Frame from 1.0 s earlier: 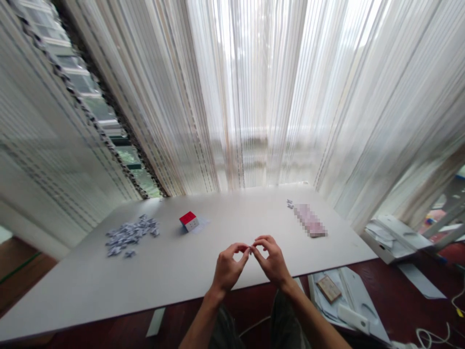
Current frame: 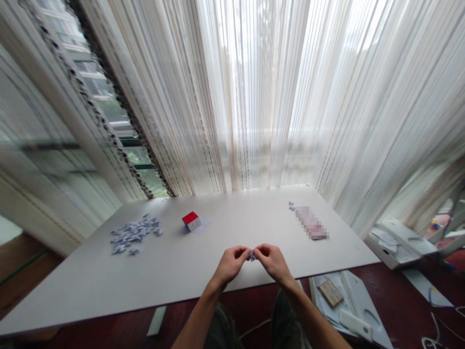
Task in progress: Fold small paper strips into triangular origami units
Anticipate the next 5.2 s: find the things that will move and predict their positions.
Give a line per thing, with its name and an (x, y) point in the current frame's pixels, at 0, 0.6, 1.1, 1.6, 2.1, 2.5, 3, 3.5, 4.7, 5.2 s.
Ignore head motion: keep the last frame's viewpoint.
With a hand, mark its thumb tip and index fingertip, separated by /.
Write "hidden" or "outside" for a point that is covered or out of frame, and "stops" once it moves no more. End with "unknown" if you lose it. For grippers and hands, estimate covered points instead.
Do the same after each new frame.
left hand: (251, 250)/(254, 254) (251, 251)/(252, 252) (252, 253)/(253, 252) (254, 254)/(256, 253) (255, 254)/(253, 251) (254, 260)/(258, 255) (254, 257)/(257, 257) stops
right hand: (254, 251)/(252, 255) (256, 256)/(253, 255) (259, 259)/(253, 258) (259, 251)/(257, 249) stops

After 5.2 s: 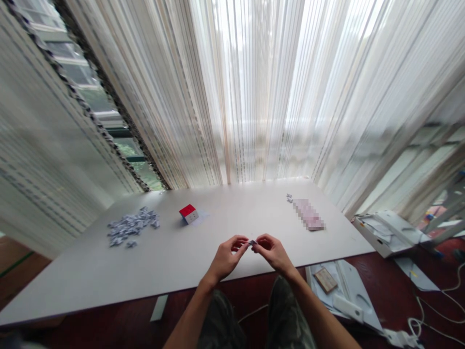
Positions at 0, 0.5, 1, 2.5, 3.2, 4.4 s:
small folded white paper unit: (252, 243) (250, 255) (250, 252) (249, 248) (251, 249) (253, 247)
left hand: (249, 246)/(251, 243) (247, 257)/(252, 256) (249, 252)/(250, 253) (248, 249)/(248, 248) (250, 253)/(250, 255) (252, 249)/(251, 245)
right hand: (255, 246)/(254, 245) (253, 258)/(250, 256) (253, 251)/(254, 255) (253, 249)/(250, 246) (256, 250)/(252, 253) (256, 246)/(254, 248)

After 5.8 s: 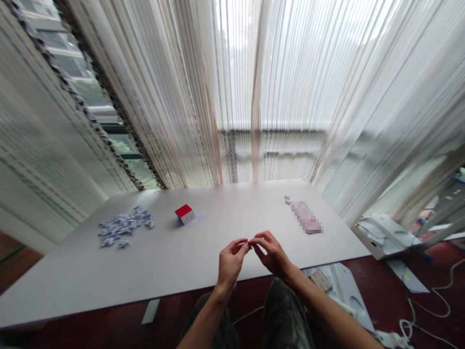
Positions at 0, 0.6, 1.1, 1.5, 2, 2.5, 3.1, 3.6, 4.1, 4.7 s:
small folded white paper unit: (248, 243) (251, 245) (252, 243) (250, 239) (249, 243) (248, 244) (253, 240) (270, 210) (291, 200) (291, 201)
left hand: (250, 244)/(248, 240) (249, 244)/(251, 243) (250, 244)/(246, 238) (251, 245)/(248, 237) (250, 248)/(248, 242) (251, 249)/(248, 242) (254, 240)/(249, 229) (267, 212)/(266, 210) (209, 209)/(209, 209) (186, 217)/(179, 210)
right hand: (256, 247)/(249, 244) (259, 250)/(251, 243) (258, 241)/(255, 235) (254, 240)/(250, 240) (253, 243)/(248, 243) (253, 247)/(248, 245) (257, 241)/(253, 240) (273, 209)/(272, 209) (292, 197)/(292, 198) (236, 206)/(236, 203)

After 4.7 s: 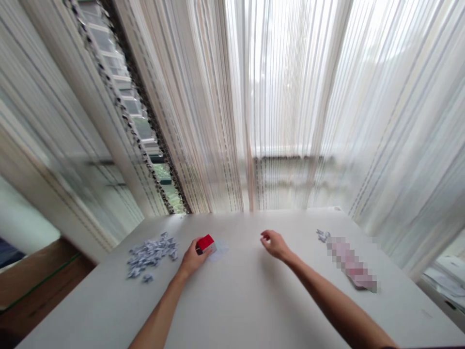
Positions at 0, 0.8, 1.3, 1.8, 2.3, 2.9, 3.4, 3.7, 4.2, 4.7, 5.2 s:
red-topped puzzle cube: (206, 245) (209, 230) (222, 231) (225, 233) stops
small white paper sheet: (219, 250) (234, 254) (262, 271) (274, 287) (277, 304) (279, 303) (280, 293) (276, 285) (287, 301) (288, 303) (286, 297)
left hand: (211, 249)/(204, 239) (214, 234)/(208, 224) (230, 242)/(223, 228) (270, 286)/(271, 285) (271, 282)/(268, 279) (272, 306)/(276, 297) (277, 290)/(276, 282) (275, 281)/(275, 276) (291, 294)/(293, 296) (287, 291)/(288, 300) (288, 293)/(289, 293)
right hand: (264, 240)/(263, 235) (241, 261)/(237, 259) (267, 276)/(265, 270) (279, 299)/(272, 278) (283, 306)/(278, 300) (291, 300)/(285, 298) (295, 299)/(283, 294) (286, 293)/(280, 298) (296, 292)/(290, 286) stops

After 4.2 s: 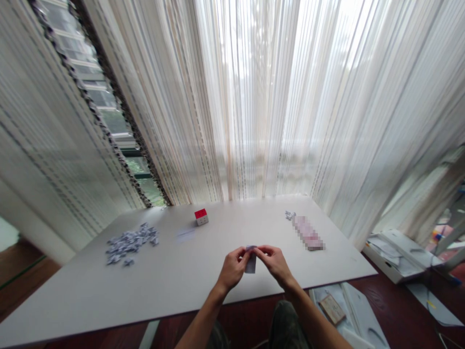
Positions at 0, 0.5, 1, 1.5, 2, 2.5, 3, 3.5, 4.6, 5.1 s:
small white paper sheet: (250, 260) (251, 261) (250, 257) (254, 253) (252, 266) (250, 270) stops
left hand: (252, 253)/(255, 256) (250, 252)/(251, 260) (250, 253)/(253, 255) (249, 256)/(253, 257) (247, 260)/(247, 263) (247, 271)/(251, 265) (245, 272)/(250, 266) (246, 273)/(250, 266) (247, 274)/(250, 269) (248, 274)/(250, 270)
right hand: (256, 251)/(253, 250) (257, 253)/(253, 253) (256, 253)/(252, 252) (259, 253)/(256, 255) (253, 257)/(252, 260) (252, 263)/(248, 263) (253, 270)/(246, 268) (253, 270)/(248, 272) stops

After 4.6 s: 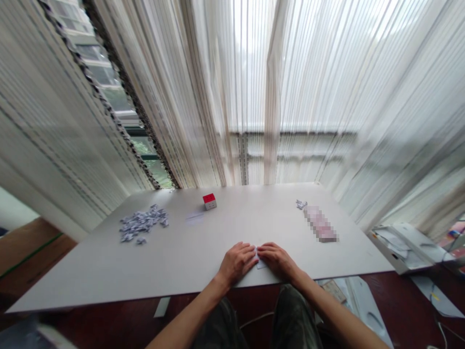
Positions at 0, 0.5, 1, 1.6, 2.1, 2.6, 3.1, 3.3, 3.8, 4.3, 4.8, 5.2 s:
left hand: (257, 260)/(260, 255) (257, 260)/(259, 257) (259, 263)/(260, 258) (253, 268)/(256, 270) (256, 263)/(259, 263) (253, 266)/(258, 266) (257, 269)/(257, 269) (257, 268)/(259, 268) (257, 268)/(260, 269) (257, 268)/(261, 267) (255, 272)/(261, 267) (249, 270)/(259, 263)
right hand: (263, 258)/(256, 256) (263, 260)/(256, 258) (271, 266)/(266, 261) (268, 262)/(267, 253) (265, 260)/(263, 251) (267, 268)/(264, 265) (264, 259)/(263, 260) (262, 258)/(260, 256) (266, 259)/(262, 257) (269, 268)/(261, 262) (271, 271)/(261, 263) (265, 266)/(261, 260)

